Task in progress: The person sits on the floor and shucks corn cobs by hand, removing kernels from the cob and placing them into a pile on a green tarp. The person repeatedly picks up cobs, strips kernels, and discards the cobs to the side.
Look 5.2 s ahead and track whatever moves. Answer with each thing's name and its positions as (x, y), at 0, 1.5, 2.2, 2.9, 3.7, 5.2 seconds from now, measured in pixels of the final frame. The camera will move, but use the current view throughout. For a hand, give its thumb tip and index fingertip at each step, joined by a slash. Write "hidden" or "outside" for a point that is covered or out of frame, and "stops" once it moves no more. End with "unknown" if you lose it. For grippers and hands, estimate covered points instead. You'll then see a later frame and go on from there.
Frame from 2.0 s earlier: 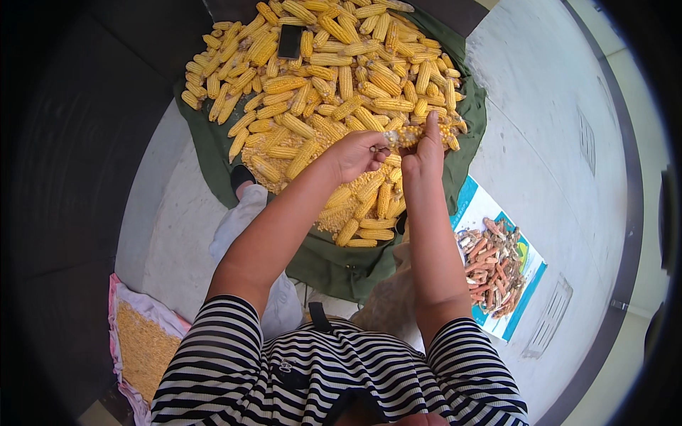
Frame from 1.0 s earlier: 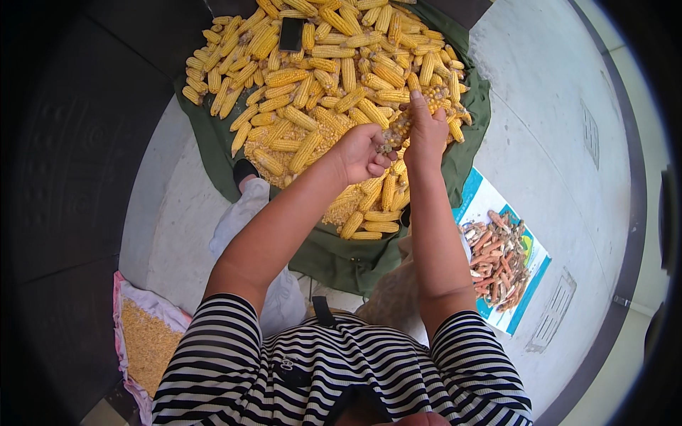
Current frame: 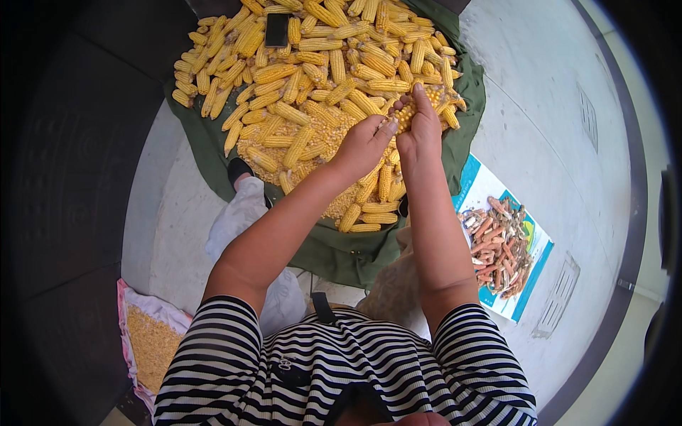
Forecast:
partly shelled corn cob: (413, 109) (411, 111) (417, 112) (422, 114) (402, 119) (407, 115)
left hand: (390, 122)/(391, 129) (386, 121)/(389, 127) (385, 123)/(392, 127) (392, 102)/(399, 116) (382, 119)/(392, 132) (388, 112)/(397, 112)
right hand: (418, 86)/(415, 91) (420, 88)/(416, 95) (414, 89)/(421, 93) (438, 96)/(426, 89) (405, 98)/(396, 98) (411, 97)/(403, 98)

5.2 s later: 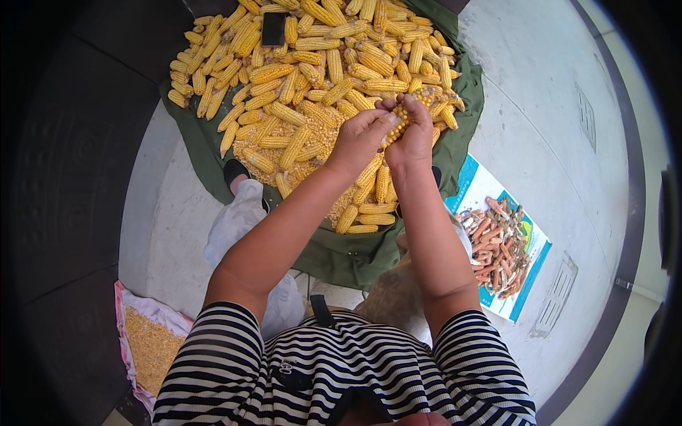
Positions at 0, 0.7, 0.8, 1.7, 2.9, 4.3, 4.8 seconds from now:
partly shelled corn cob: (405, 117) (405, 104) (397, 98) (370, 98) (357, 98) (351, 107) (350, 107)
left hand: (386, 115)/(395, 114) (369, 101)/(375, 111) (355, 86)/(361, 95) (357, 82)/(365, 88) (338, 86)/(351, 84) (338, 87)/(352, 93) (339, 87)/(353, 91)
right hand: (409, 99)/(401, 99) (409, 93)/(407, 78) (408, 92)/(402, 81) (369, 117)/(378, 98) (353, 120)/(365, 96) (351, 130)/(366, 95) (348, 131)/(361, 95)

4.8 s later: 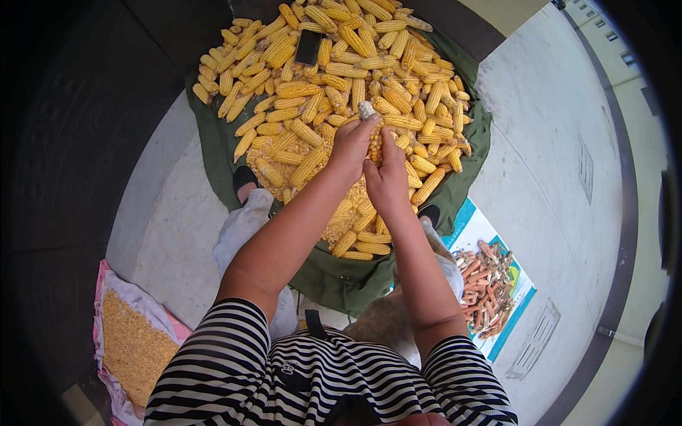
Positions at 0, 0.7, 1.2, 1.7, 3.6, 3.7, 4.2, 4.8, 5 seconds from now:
partly shelled corn cob: (374, 138) (375, 141) (377, 144) (374, 144) (386, 141) stops
left hand: (367, 118)/(378, 124) (366, 126)/(375, 133) (373, 127)/(378, 130) (375, 123)/(381, 136) (386, 130)/(389, 142) (391, 133)/(390, 144) (387, 132)/(387, 141) (381, 128)/(383, 140) (387, 133)/(385, 140)
right hand: (369, 160)/(386, 129) (370, 165)/(389, 135) (369, 163)/(390, 135) (369, 167)/(386, 138) (383, 155)/(390, 141) (388, 153)/(394, 140) (390, 152)/(388, 139) (391, 149)/(382, 145) (395, 147)/(386, 141)

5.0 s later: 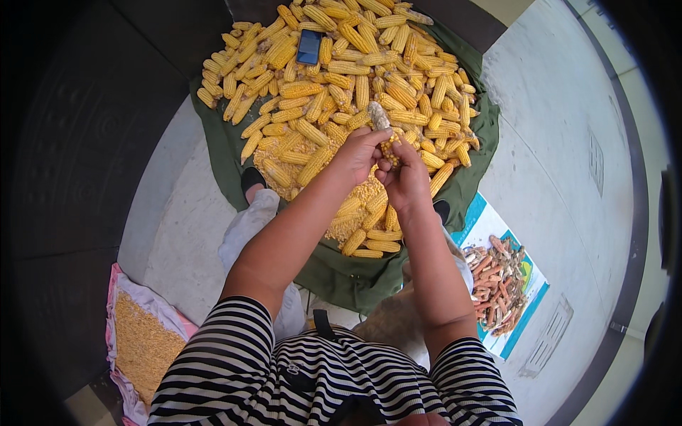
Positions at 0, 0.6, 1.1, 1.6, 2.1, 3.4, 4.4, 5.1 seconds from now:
partly shelled corn cob: (386, 135) (383, 135) (378, 139) (365, 150) (360, 159) (355, 158) (349, 162) (349, 166)
left hand: (389, 128)/(388, 136) (391, 127)/(388, 139) (374, 116)/(383, 131) (350, 115)/(355, 117) (357, 122)/(357, 123) (352, 126)/(349, 132) (343, 135)/(354, 143) (360, 148)/(359, 146)
right hand: (398, 142)/(388, 137) (396, 141)/(382, 136) (396, 147)/(381, 147) (386, 156)/(372, 157) (376, 153)/(366, 164) (371, 154)/(364, 171) (356, 161)/(357, 172) (349, 168)/(348, 170)

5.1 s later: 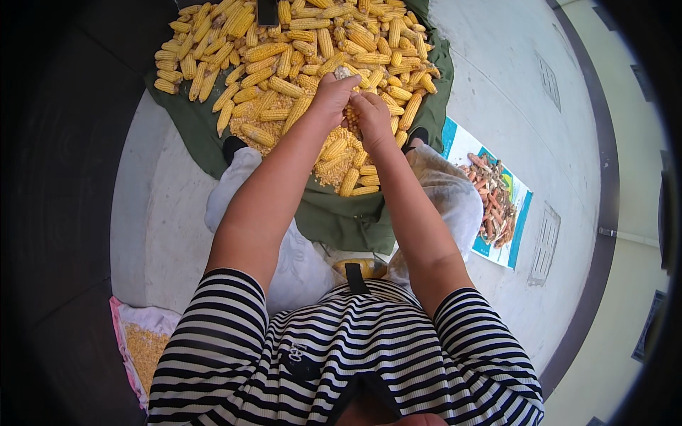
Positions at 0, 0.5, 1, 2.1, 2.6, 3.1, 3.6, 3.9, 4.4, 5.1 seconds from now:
partly shelled corn cob: (350, 93) (356, 95) (358, 101) (352, 102) (359, 102) (363, 104) (358, 104) (358, 106) (358, 105) (356, 101)
left hand: (358, 75)/(354, 75) (367, 78)/(363, 78) (355, 76)/(362, 84) (362, 88)/(359, 86) (370, 95)/(369, 90) (364, 94)/(366, 94) (359, 90)/(363, 94) (363, 93)/(361, 93) (368, 95)/(366, 96) (364, 94)/(361, 95)
right hand: (353, 92)/(348, 97) (349, 105)/(361, 93) (351, 113)/(361, 103) (347, 122)/(356, 110) (352, 117)/(361, 107) (362, 117)/(360, 118) (360, 113)/(357, 116) (360, 113)/(355, 118) (360, 114)/(356, 115) (350, 113)/(352, 110)

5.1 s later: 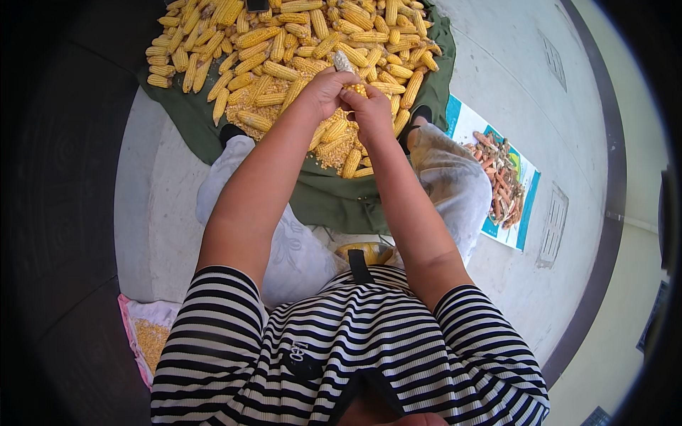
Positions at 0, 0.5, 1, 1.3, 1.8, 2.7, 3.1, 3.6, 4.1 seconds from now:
partly shelled corn cob: (351, 79) (347, 79) (358, 76) (355, 75) (352, 77) (371, 80) (380, 78) (380, 64) (369, 91)
left hand: (358, 71)/(355, 73) (362, 78)/(355, 75) (354, 71)/(364, 78) (358, 68)/(361, 72) (360, 65)/(358, 73) (332, 52)/(348, 67) (324, 37)/(347, 49) (344, 55)/(354, 63) (357, 65)/(365, 71)
right hand: (345, 91)/(348, 89) (339, 97)/(346, 91) (364, 83)/(356, 86) (371, 77)/(357, 81) (369, 77)/(353, 84) (385, 81)/(368, 85) (390, 83)/(381, 85) (395, 65)/(382, 71) (376, 77)/(363, 87)

